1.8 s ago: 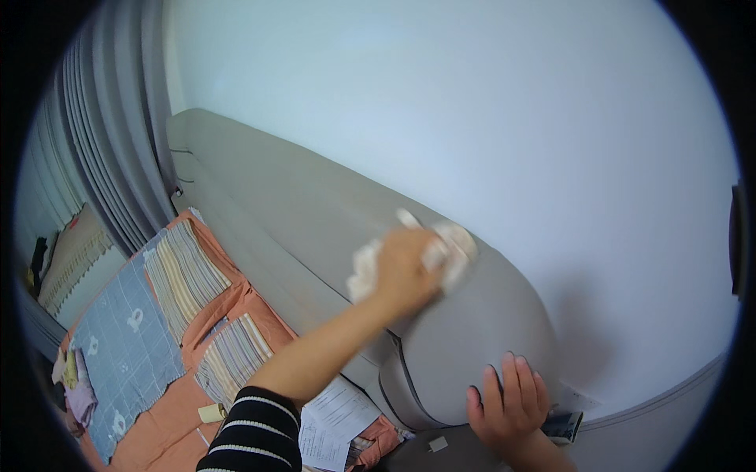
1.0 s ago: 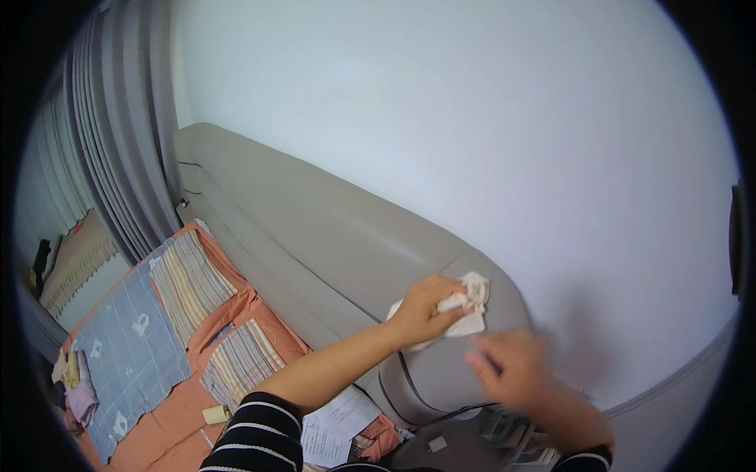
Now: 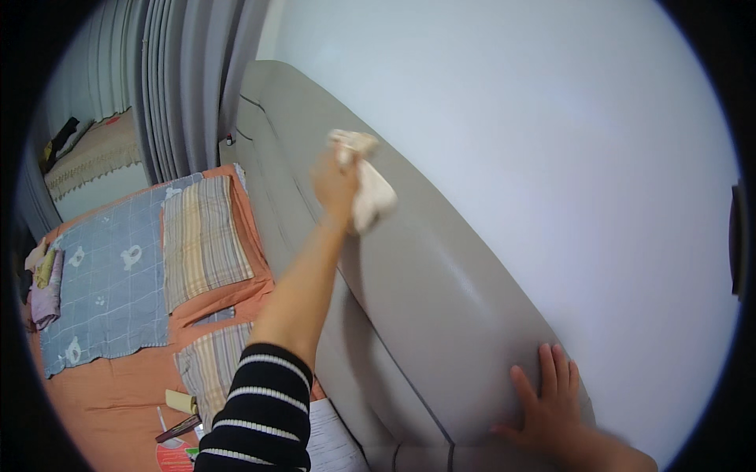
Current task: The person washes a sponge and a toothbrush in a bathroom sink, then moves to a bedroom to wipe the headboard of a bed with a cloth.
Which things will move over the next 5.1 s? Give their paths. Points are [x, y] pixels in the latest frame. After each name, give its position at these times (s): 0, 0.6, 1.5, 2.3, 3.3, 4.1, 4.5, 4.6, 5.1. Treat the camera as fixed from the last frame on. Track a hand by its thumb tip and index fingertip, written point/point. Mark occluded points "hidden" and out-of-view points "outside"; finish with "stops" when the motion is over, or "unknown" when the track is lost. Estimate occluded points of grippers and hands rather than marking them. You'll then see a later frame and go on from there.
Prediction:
white cloth: [361, 183] [394, 354] [391, 268] [383, 163] [372, 153] [392, 352] [392, 389] [369, 345] [407, 410]
left hand: [352, 158]/[336, 149] [401, 357]/[370, 327] [404, 258]/[372, 227] [383, 146]/[375, 133] [375, 145]/[363, 140] [409, 360]/[385, 341] [404, 383]/[386, 363] [375, 331]/[358, 314] [422, 403]/[402, 380]
right hand: [496, 430]/[518, 372] [498, 425]/[516, 366] [499, 433]/[525, 370] [496, 425]/[518, 369] [490, 427]/[513, 370] [498, 414]/[506, 359] stops

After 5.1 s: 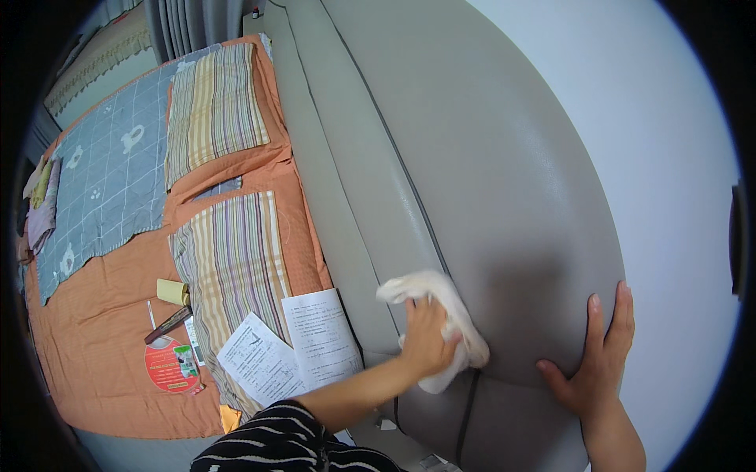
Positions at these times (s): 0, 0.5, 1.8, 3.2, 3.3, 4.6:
white cloth: [439, 326] [400, 198] [501, 400] [502, 410] [494, 405] [491, 436]
left hand: [459, 320]/[441, 285] [401, 162]/[375, 135] [522, 424]/[554, 401] [527, 403]/[540, 359] [521, 405]/[534, 362] [497, 468]/[501, 440]

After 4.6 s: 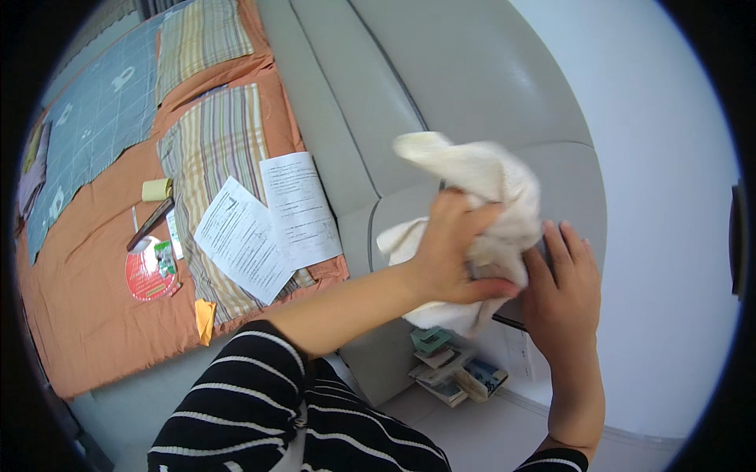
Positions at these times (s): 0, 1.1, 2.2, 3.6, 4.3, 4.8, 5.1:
white cloth: [475, 224] [359, 294] [203, 309] [193, 302] [199, 305] [186, 261] [217, 110]
printed paper sheets: [270, 224] [270, 224] [257, 243] [298, 330] [359, 368] [349, 360] [349, 360]
left hand: [495, 288]/[488, 224] [358, 266]/[367, 271] [185, 285]/[201, 279] [190, 268]/[206, 272] [207, 273]/[218, 286] [172, 220]/[195, 225] [205, 120]/[230, 94]
right hand: [529, 276]/[534, 247] [495, 331]/[499, 310] [283, 279]/[285, 274] [316, 379]/[318, 369] [363, 412]/[381, 420] [251, 346]/[259, 328] [171, 298]/[152, 288]

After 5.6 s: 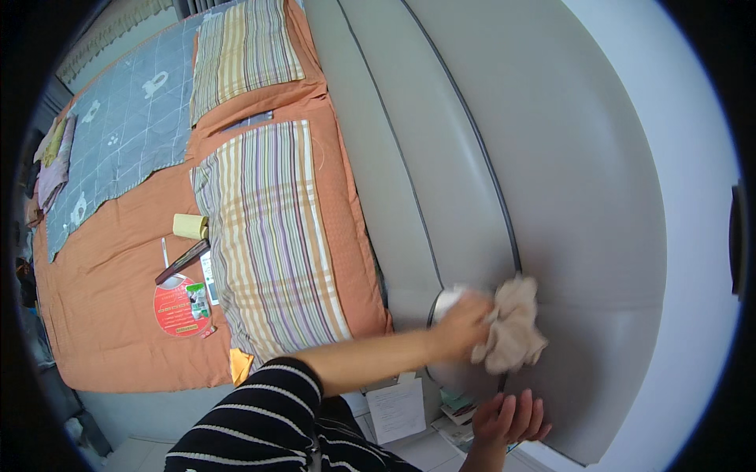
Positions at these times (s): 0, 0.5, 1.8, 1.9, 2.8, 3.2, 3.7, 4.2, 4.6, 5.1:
white cloth: [501, 324] [451, 236] [376, 50] [396, 87] [362, 59] [428, 124] [386, 33] [400, 207] [348, 73] [368, 191]
left hand: [489, 330]/[498, 313] [446, 242]/[441, 219] [358, 28]/[367, 30] [378, 73]/[393, 73] [366, 41]/[379, 45] [460, 150]/[456, 127] [395, 26]/[376, 14] [403, 194]/[392, 177] [354, 63]/[337, 57] [375, 183]/[354, 171]
right hand: [504, 403]/[514, 401] [503, 397]/[510, 399] [497, 392]/[500, 390] [496, 392]/[499, 390] [492, 389]/[496, 386] [490, 382]/[495, 379] [490, 385]/[495, 380] [492, 385]/[498, 380] [484, 412]/[493, 398] [491, 391]/[497, 382]

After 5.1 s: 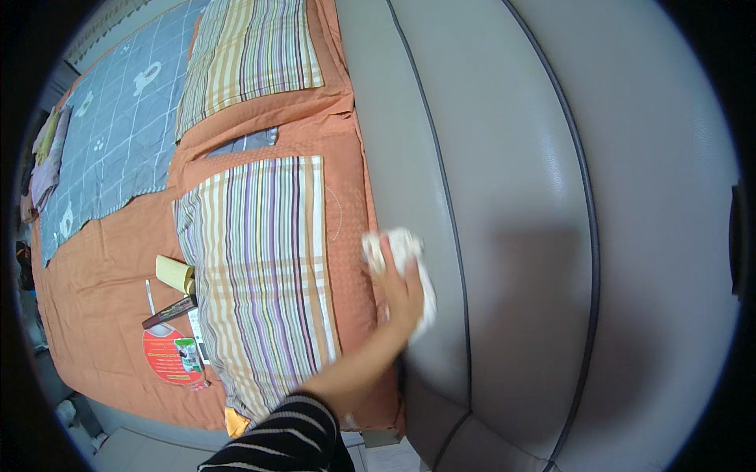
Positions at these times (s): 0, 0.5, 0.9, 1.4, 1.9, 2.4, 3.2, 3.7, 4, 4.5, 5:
white cloth: [403, 277] [374, 166] [408, 331] [409, 303] [453, 314] [404, 455] outside outside outside outside outside
left hand: [415, 267]/[385, 242] [381, 162]/[364, 148] [409, 312]/[397, 295] [427, 324]/[417, 310] [472, 332]/[458, 312] [417, 450]/[419, 434] outside/[474, 456] outside outside outside outside

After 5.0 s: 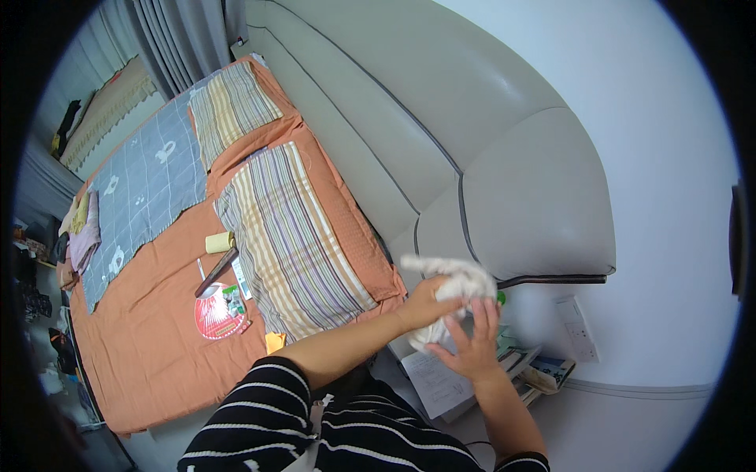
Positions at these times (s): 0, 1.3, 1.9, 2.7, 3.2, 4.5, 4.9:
white cloth: [455, 297] [422, 216] [412, 259] [433, 246] [328, 134] [378, 130] [335, 69]
left hand: [457, 306]/[466, 291] [351, 324]/[350, 323] [333, 320]/[332, 319] [320, 295]/[319, 295] [291, 129]/[320, 117] [397, 131]/[399, 116] [348, 69]/[339, 59]
right hand: [451, 332]/[453, 320] [410, 250]/[410, 239] [400, 274]/[401, 269] [423, 254]/[423, 246] [358, 100]/[336, 76] [406, 68]/[393, 40] [415, 72]/[393, 41]

